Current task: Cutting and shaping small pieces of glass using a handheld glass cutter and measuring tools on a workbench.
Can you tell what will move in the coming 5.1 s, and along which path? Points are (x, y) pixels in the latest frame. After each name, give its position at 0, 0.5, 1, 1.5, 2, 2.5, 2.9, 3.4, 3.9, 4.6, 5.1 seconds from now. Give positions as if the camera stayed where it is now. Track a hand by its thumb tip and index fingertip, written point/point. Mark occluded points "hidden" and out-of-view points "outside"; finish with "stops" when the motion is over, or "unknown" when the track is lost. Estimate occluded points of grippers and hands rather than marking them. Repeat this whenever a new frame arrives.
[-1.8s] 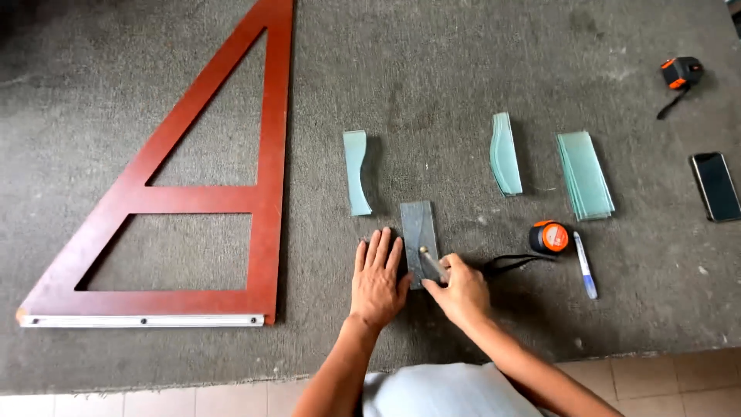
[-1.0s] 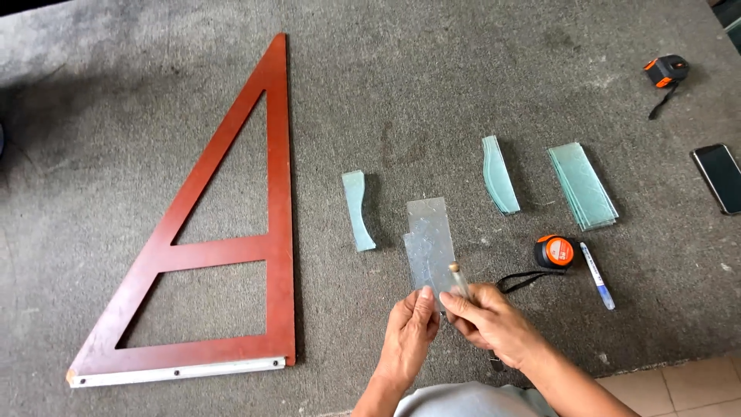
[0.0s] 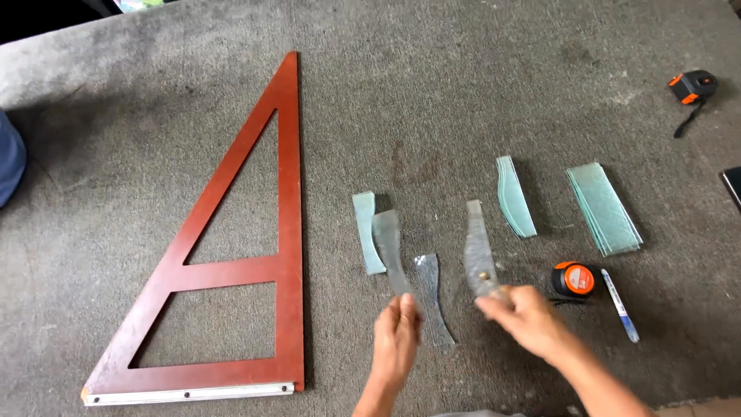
pen-style glass cutter: (492, 290) (536, 220) (506, 232) (490, 223) (529, 215) (592, 210) (608, 218) (469, 325) (435, 309) (464, 316) (466, 318)
clear glass piece: (391, 253) (361, 239) (358, 236) (351, 240) (356, 239) (357, 237) (353, 237) (360, 260) (350, 231) stops
convex curved glass piece: (478, 249) (514, 199) (502, 208) (482, 210) (504, 204) (495, 198) stops
clear glass piece: (607, 207) (607, 207) (607, 207) (607, 207) (607, 207) (581, 204) (588, 207) (464, 310) (427, 298) stops
left hand: (405, 294)/(419, 316) (368, 270)/(376, 293) (375, 258)/(339, 251) (365, 262)/(335, 249) (367, 255)/(334, 231) (362, 257)/(332, 221) (364, 249)/(326, 209) (363, 242)/(347, 215) (382, 266)/(377, 254) (424, 327)/(419, 292) (423, 328)/(419, 292)
right hand: (484, 301)/(496, 319) (524, 233)/(538, 255) (510, 252)/(522, 247) (494, 238)/(505, 239) (518, 229)/(525, 237) (569, 232)/(602, 232) (577, 233)/(607, 243) (454, 341)/(484, 337) (420, 316)/(449, 316) (449, 332)/(454, 333) (448, 333)/(453, 336)

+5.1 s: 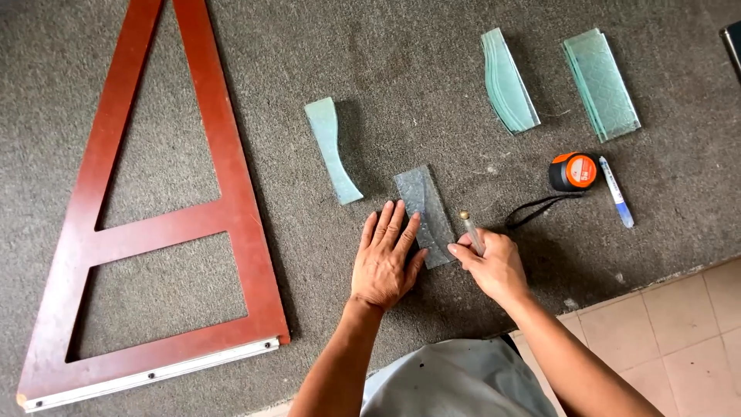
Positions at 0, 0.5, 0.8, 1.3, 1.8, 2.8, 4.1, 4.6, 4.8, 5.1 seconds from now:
pen-style glass cutter: (472, 233) (477, 231) (473, 228) (503, 180) (472, 186) (464, 186) (449, 207) (450, 223) (451, 228) (453, 232)
left hand: (426, 250)/(419, 212) (428, 249)/(419, 210) (428, 248)/(419, 210) (427, 246)/(419, 206) (425, 247)/(415, 204) (422, 246)/(412, 202) (417, 242)/(406, 200) stops
right hand: (453, 251)/(459, 253) (456, 248)/(462, 253) (463, 237)/(467, 248) (463, 178)/(464, 171) (445, 175)/(446, 176) (439, 171)/(443, 177) (431, 189)/(431, 201) (428, 203)/(433, 217) (429, 208)/(432, 223) (429, 213)/(434, 227)

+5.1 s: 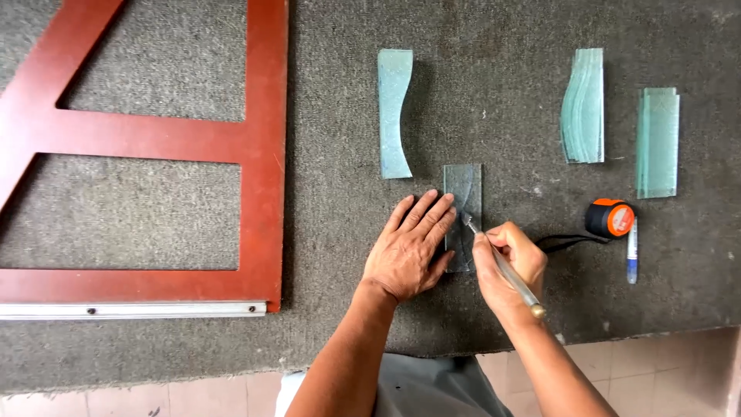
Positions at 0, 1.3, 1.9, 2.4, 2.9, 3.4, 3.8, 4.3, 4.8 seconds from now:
pen-style glass cutter: (504, 264) (520, 311) (509, 241) (527, 261) (544, 245) (556, 261) (575, 176) (587, 165) (612, 130)
clear glass piece: (463, 218) (463, 218) (463, 218) (489, 214) (521, 205) (514, 184) (374, 163) (378, 138) (400, 131)
convex curved glass piece: hidden hidden hidden hidden hidden (521, 188) (564, 139) (564, 136) (581, 129)
left hand: (449, 255)/(452, 208) (451, 250)/(452, 203) (455, 250)/(455, 206) (467, 254)/(456, 266) (518, 257)/(511, 287) (507, 242)/(520, 275) (390, 211)/(393, 238) (380, 188)/(384, 207) (417, 164)/(372, 154)
right hand: (482, 237)/(484, 253) (493, 288)/(506, 295) (502, 257)/(497, 254) (496, 255)/(501, 259) (521, 262)/(518, 287) (537, 255)/(533, 281) (562, 193)/(561, 216) (575, 180)/(585, 202) (578, 153)/(609, 155)

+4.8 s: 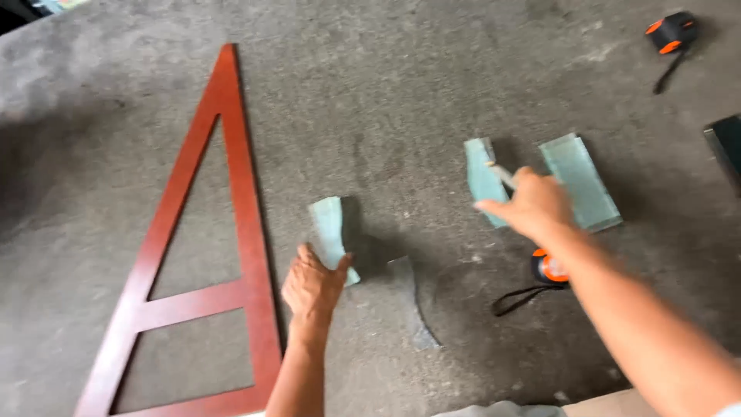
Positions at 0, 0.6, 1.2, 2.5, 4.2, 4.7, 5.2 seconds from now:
pen-style glass cutter: (502, 176) (475, 192) (486, 194) (573, 217) hidden (664, 392) outside
clear glass piece: (328, 234) (322, 237) (326, 235) (260, 252) stops
convex curved glass piece: (486, 180) (474, 183) (485, 184) (442, 184) stops
rectangular glass piece: (582, 182) (582, 182) (582, 182) (561, 204) hidden (257, 401) (257, 401)
left hand: (348, 256)/(310, 259) (319, 235)/(310, 250) (337, 247)/(315, 246) (354, 361)/(336, 349) unknown
right hand: (480, 205)/(516, 196) (474, 214)/(498, 205) (480, 211)/(502, 210) (556, 240)/(587, 241) unknown

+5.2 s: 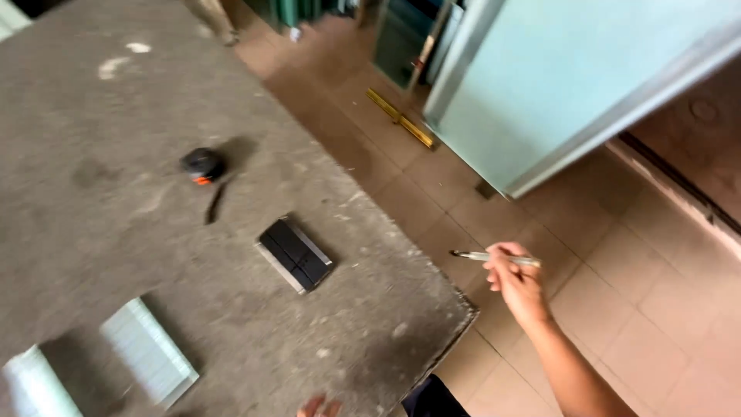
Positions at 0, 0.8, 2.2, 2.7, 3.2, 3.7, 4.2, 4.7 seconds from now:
pen-style glass cutter: (496, 257) (440, 269) outside (124, 398) (134, 388) (140, 383) (139, 387) (133, 383)
rectangular glass piece: outside outside outside (166, 373) (161, 377) (157, 383) (144, 394) (116, 404)
left hand: (338, 392)/(342, 388) (406, 287)/(385, 243) outside outside outside outside outside outside
right hand: (494, 256)/(488, 252) (431, 268)/(426, 269) outside outside/(147, 412) outside/(150, 407) outside/(154, 407) outside/(151, 412) outside/(143, 408)

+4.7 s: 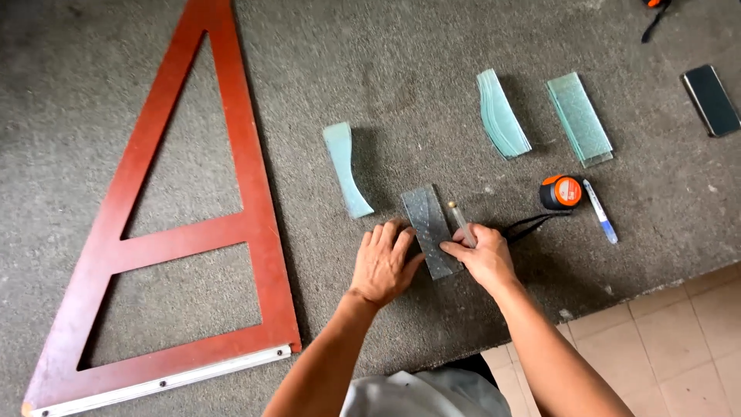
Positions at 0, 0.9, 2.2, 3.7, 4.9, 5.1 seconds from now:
pen-style glass cutter: (461, 221) (495, 194) (449, 201) (444, 207) (446, 238) (446, 243)
left hand: (421, 255)/(411, 229) (420, 268)/(407, 216) (410, 262)/(401, 210) stops
right hand: (444, 249)/(455, 245) (491, 173)/(463, 185) (425, 189)/(433, 195) (424, 189)/(427, 201) (427, 215)/(429, 228) (426, 219)/(427, 231)

